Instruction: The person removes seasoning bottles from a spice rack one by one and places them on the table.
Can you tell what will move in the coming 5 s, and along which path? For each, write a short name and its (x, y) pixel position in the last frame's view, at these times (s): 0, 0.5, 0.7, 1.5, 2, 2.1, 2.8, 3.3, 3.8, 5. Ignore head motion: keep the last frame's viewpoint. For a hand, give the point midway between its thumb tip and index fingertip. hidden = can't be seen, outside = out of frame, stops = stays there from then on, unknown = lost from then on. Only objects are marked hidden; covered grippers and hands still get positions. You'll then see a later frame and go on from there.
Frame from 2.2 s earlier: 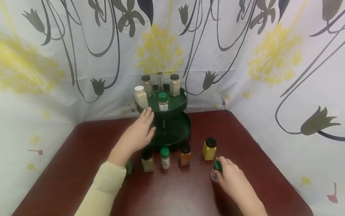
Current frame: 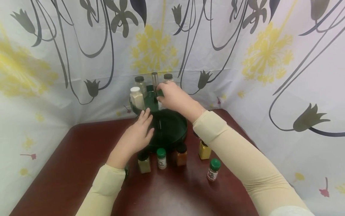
green-capped bottle with white label: (161, 100) (162, 100) (163, 98) (184, 139) (188, 174) stops
left hand: (156, 122) (156, 122) (156, 122) (157, 122) (157, 122) (157, 122) (165, 127) (173, 131) (147, 121) (150, 118)
right hand: (160, 94) (162, 93) (163, 90) (183, 132) (187, 167) (186, 169) stops

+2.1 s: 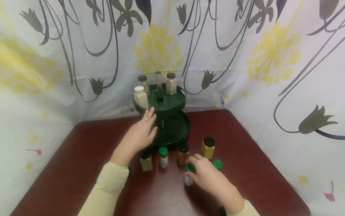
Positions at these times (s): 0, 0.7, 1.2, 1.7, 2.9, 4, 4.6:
left hand: (160, 121) (168, 126) (176, 131) (151, 120) (153, 117) (160, 118) (139, 100)
right hand: (188, 169) (187, 172) (187, 173) (187, 172) (188, 172) (188, 151) (173, 98)

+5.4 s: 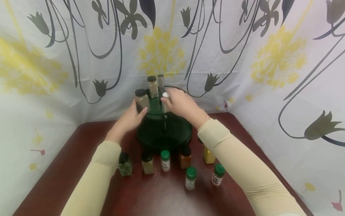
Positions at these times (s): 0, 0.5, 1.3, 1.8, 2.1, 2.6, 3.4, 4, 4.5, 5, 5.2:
white-capped jar of pale powder: (166, 103) (168, 100) (171, 121) (169, 161) (169, 171) (167, 178) (166, 184) (166, 184) (167, 182) stops
right hand: (166, 96) (168, 93) (172, 111) (167, 151) (166, 166) (166, 173) (166, 179) (166, 179) (166, 176) (166, 175) (167, 161)

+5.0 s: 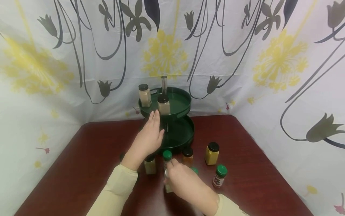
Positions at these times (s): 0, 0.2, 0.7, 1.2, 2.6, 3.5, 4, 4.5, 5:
black-capped jar of gray-brown spice: (164, 104) (164, 104) (164, 105) (163, 104) (166, 100) (166, 109) (154, 147) (149, 177) (148, 183)
right hand: (169, 174) (169, 160) (168, 110) (164, 98) (168, 90) (168, 100) (156, 139) (151, 170) (150, 178)

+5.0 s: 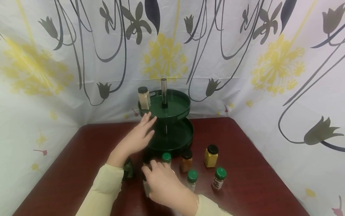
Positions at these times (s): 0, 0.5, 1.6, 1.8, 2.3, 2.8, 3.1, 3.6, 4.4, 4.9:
black-capped jar of beige powder: (144, 98) (144, 98) (144, 98) (144, 98) (144, 98) (144, 98) (144, 98) (144, 98) (155, 107) (162, 104)
right hand: (150, 180) (151, 184) (151, 167) (158, 151) (176, 124) (182, 123) (187, 120) (179, 110) (155, 101) (161, 92)

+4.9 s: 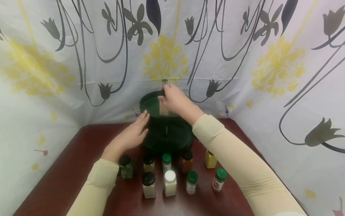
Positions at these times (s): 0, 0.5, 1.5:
black-capped jar of beige powder: (164, 104) (162, 101) (131, 171)
right hand: (162, 93) (160, 90) (130, 157)

